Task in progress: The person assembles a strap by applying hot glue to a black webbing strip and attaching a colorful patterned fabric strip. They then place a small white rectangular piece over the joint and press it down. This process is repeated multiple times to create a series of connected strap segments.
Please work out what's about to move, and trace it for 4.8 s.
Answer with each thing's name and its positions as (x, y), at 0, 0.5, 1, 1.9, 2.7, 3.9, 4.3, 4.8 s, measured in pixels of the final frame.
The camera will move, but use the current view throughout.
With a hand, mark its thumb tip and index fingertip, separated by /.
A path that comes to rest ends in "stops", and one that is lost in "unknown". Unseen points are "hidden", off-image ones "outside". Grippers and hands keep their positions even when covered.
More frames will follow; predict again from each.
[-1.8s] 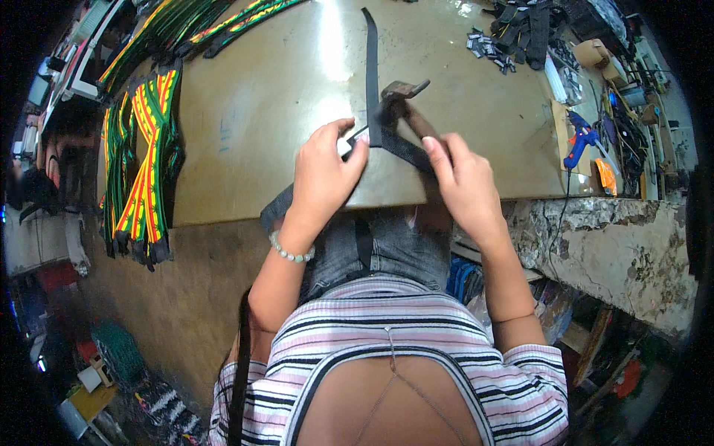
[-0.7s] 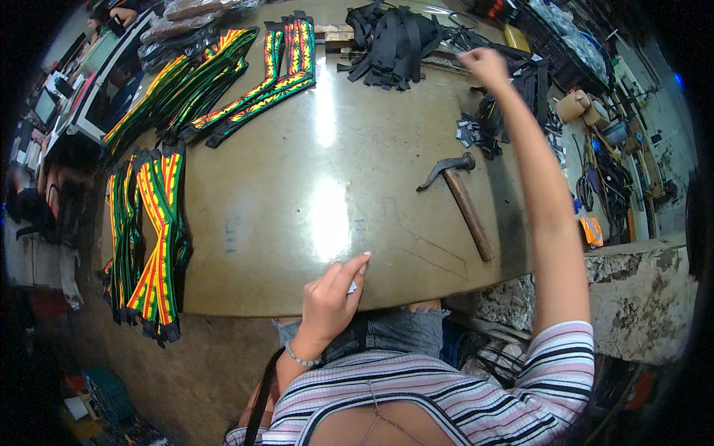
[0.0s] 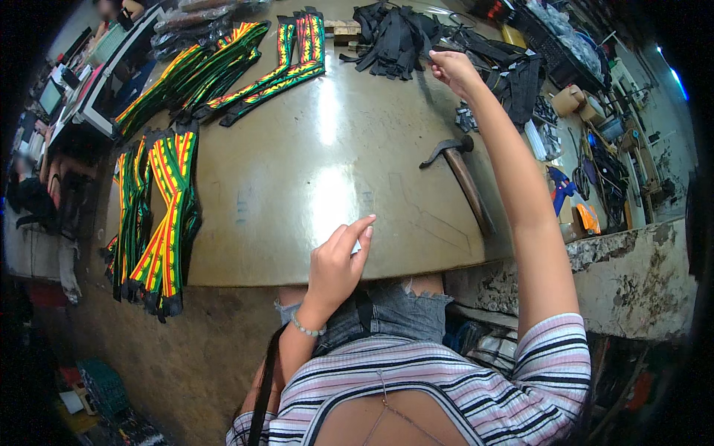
blue hot glue gun: (560, 186) (560, 186) (560, 186) (560, 186) (489, 146) (574, 172) (564, 187) (564, 187)
black webbing strip: (424, 80) (425, 62) (370, 146) (359, 176) (362, 187) (361, 174) stops
V-shaped colorful leaf-patterned strip: (316, 69) (316, 69) (316, 69) (316, 69) (316, 69) (316, 69) (315, 71) (383, 98)
stack of small white labels: (357, 246) (354, 243) (329, 228) (353, 281) (349, 287) (297, 181) (322, 189) (370, 204)
left hand: (368, 234)/(369, 220) (366, 231)/(367, 216) (357, 220)/(355, 228) (368, 275)/(365, 265) (367, 284)/(368, 263) (315, 169)/(308, 151) (270, 88)/(254, 81) (398, 191)/(379, 162)
right hand: (427, 52)/(425, 59) (438, 42)/(445, 40) (368, 213)/(362, 216) (365, 95)/(368, 85) (493, 164)/(495, 146) (564, 166)/(569, 174) (534, 195)/(536, 195) (368, 112)/(363, 118)

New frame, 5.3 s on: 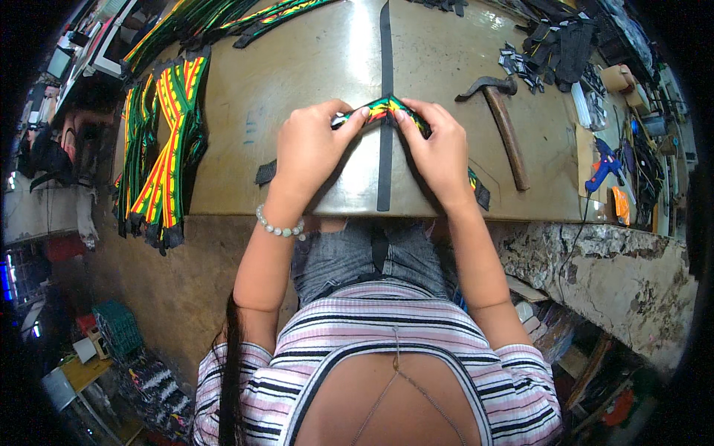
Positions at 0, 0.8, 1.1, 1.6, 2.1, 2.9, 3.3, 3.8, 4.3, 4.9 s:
blue hot glue gun: (605, 164) (605, 164) (607, 160) (565, 101) (455, 104) (553, 121) (597, 164) (600, 175) stops
black webbing strip: (387, 95) (387, 101) (394, 110) (397, 119) stops
V-shaped colorful leaf-patterned strip: (385, 107) (385, 114) (397, 130) (395, 130) (395, 130) (395, 130) (396, 141) stops
stack of small white labels: (339, 119) hidden hidden (366, 145) (366, 144) (361, 146) (358, 158) (359, 156) (357, 167) (355, 144)
small folded black tag: hidden hidden hidden hidden hidden hidden hidden (506, 55) (401, 159) (386, 142)
left hand: (366, 112)/(346, 114) (365, 129)/(375, 116) (375, 145)/(389, 130) (378, 139)/(376, 130) (379, 138)/(376, 132) (375, 138)/(372, 132) (373, 149)/(371, 141) (373, 148)/(371, 140) (387, 159)/(381, 149) (381, 140)/(368, 141)
right hand: (400, 114)/(407, 101) (399, 131)/(394, 113) (584, 155)/(592, 164) (567, 118)/(570, 108) (450, 112)/(462, 92) (550, 138)/(554, 133) (587, 146)/(587, 153) (500, 54)/(504, 56) (411, 161)/(406, 153) (541, 162)/(535, 172)

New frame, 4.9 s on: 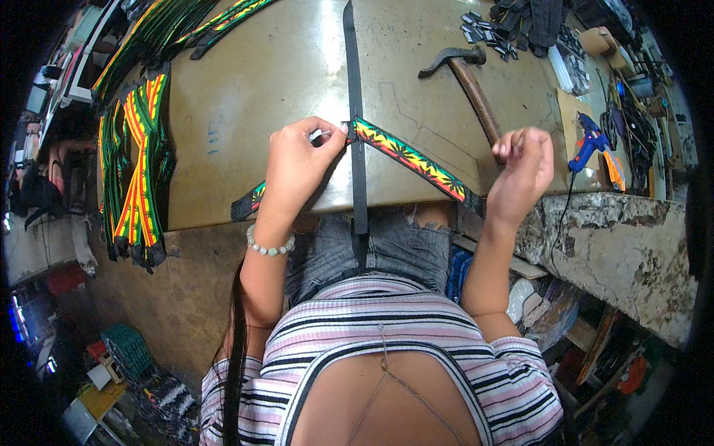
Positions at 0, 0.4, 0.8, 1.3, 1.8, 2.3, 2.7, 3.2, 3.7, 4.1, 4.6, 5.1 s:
wooden-handled hammer: (473, 95) (473, 95) (473, 95) (473, 95) (473, 95) (473, 95) (487, 76) (402, 136) (484, 99) stops
black webbing strip: (357, 114) (357, 123) (357, 96) (357, 86) (353, 82) (354, 88) (352, 80) (350, 79) (356, 79) (356, 95) (350, 159) (353, 130)
V-shaped colorful leaf-patterned strip: (359, 128) (358, 129) (360, 135) (362, 131) (360, 132) (359, 132) (360, 133) (355, 134) (354, 134) (363, 157) (360, 144) (362, 142)
stack of small white labels: (318, 137) (325, 137) (327, 137) (331, 141) (338, 146) (341, 141) (320, 153) (322, 156) (328, 167) (326, 155) (333, 143) (331, 153)
left hand: (343, 130)/(331, 133) (348, 133)/(341, 120) (349, 133)/(343, 128) (351, 135)/(343, 130) (353, 137)/(352, 118) (346, 137)/(345, 127) (329, 144)/(328, 135) (336, 149)/(326, 139) (347, 149)/(339, 156) (347, 150)/(333, 150) (341, 140)/(331, 135) (343, 151)/(356, 133)
right hand: (518, 131)/(513, 142) (368, 228)/(361, 211) (369, 127)/(357, 114) (358, 113)/(359, 108) (385, 127)/(374, 113) (394, 145)/(381, 122) (472, 70)/(477, 89) (398, 140)/(415, 144) (402, 112)/(381, 112) (359, 137)/(354, 135) (360, 132)/(341, 96) (374, 184)/(364, 162)

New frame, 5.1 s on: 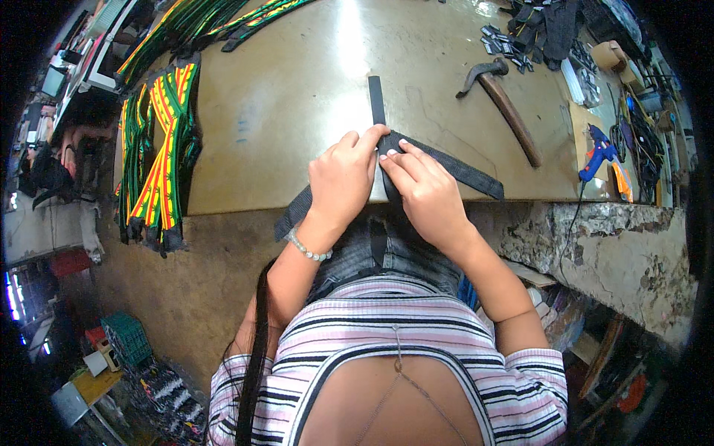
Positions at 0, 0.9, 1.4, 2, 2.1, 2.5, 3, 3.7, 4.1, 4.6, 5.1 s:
blue hot glue gun: (599, 151) (608, 135) (443, 96) (449, 157) (508, 120) (606, 150) stops
black webbing strip: (382, 128) (383, 159) (385, 161) (385, 162) (385, 161) (392, 150) stops
stack of small white labels: (358, 149) (353, 166) (353, 165) (353, 163) (350, 162) (359, 170) (392, 173) (370, 176) (369, 187) (363, 183) (359, 188)
small white rectangular label: hidden hidden hidden hidden hidden hidden (406, 154) (408, 151) (423, 178) (423, 176) (410, 179)
left hand: (368, 149)/(382, 132) (360, 159)/(362, 147) (360, 152)/(362, 142) (361, 153)/(364, 142) (363, 149)/(365, 137) (325, 110)/(393, 120) (383, 142)/(411, 151) (401, 169)/(399, 157) (410, 179)/(410, 170) (406, 180)/(403, 175) (397, 183)/(393, 180)
right hand: (397, 181)/(389, 159) (597, 124)/(603, 129) (435, 107)/(448, 81) (455, 164)/(456, 142) (524, 131)/(522, 124) (582, 153)/(585, 162) (418, 160)/(413, 154) (410, 186)/(418, 155) (433, 186)/(428, 169) (433, 191)/(435, 156) (423, 179)/(413, 173)

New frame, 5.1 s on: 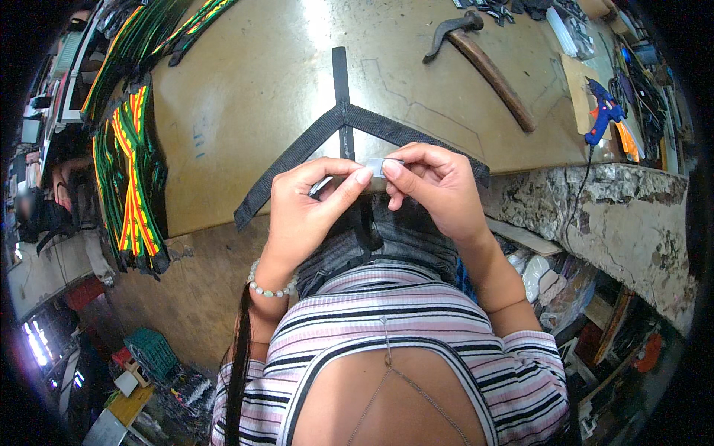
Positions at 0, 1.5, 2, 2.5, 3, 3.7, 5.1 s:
wooden-handled hammer: (485, 65) (485, 65) (485, 65) (485, 65) (485, 65) (485, 65) (466, 81)
black webbing strip: (347, 143) (357, 151) (352, 152) (350, 149) (357, 143) (355, 100) (337, 50)
stack of small white labels: (321, 186) hidden hidden (319, 155) (314, 126) hidden hidden
small white rectangular label: (376, 168) (352, 114) (351, 114) (351, 114) (353, 112) (367, 119) (365, 116)
left hand: (363, 175)/(359, 171) (342, 147)/(334, 130) (351, 203)/(361, 158) (337, 150)/(330, 134) (338, 122)/(324, 118) (346, 122)/(336, 107) (369, 122)/(329, 113)
right hand: (389, 168)/(378, 161) (358, 121)/(373, 126) (358, 121)/(373, 126) (358, 121)/(373, 125) (361, 123)/(377, 120) (353, 72)/(344, 69) (482, 98)/(493, 89)

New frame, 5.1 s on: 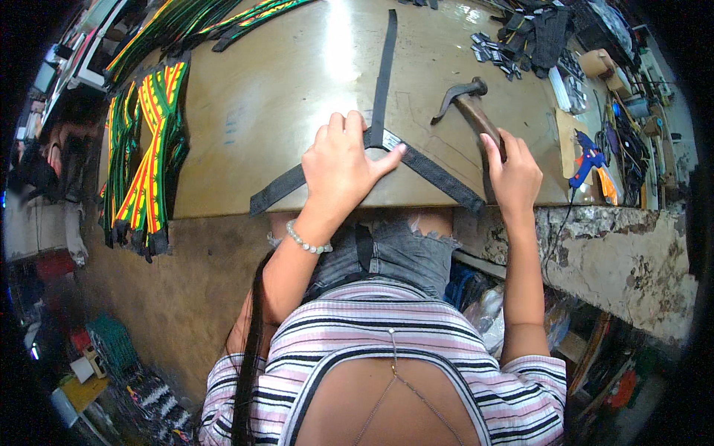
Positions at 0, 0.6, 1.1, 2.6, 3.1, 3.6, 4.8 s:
wooden-handled hammer: (482, 123) (470, 93) stops
blue hot glue gun: (587, 157) (587, 157) (587, 157) (587, 157) (587, 157) (592, 143) (417, 91)
black webbing strip: (384, 78) (361, 20) hidden hidden hidden hidden hidden
V-shaped colorful leaf-patterned strip: (376, 137) (392, 55) (527, 30) hidden hidden hidden hidden
stack of small white labels: hidden (334, 163) (349, 173) (343, 190) (344, 205) (346, 220) (344, 218)
small white rectangular label: (390, 140) (408, 62) (530, 20) hidden hidden hidden hidden
left hand: (392, 146)/(359, 132) (352, 150)/(349, 146) (363, 162)/(350, 167) (371, 191)/(368, 180) (368, 204)/(364, 195) (364, 213)/(363, 197) (369, 220)/(365, 186)
right hand: (488, 140)/(497, 133) (430, 70)/(430, 62) (531, 9)/(535, 9) (371, 35)/(376, 36) (534, 102)/(528, 108) (577, 135)/(586, 142) (439, 103)/(434, 73)

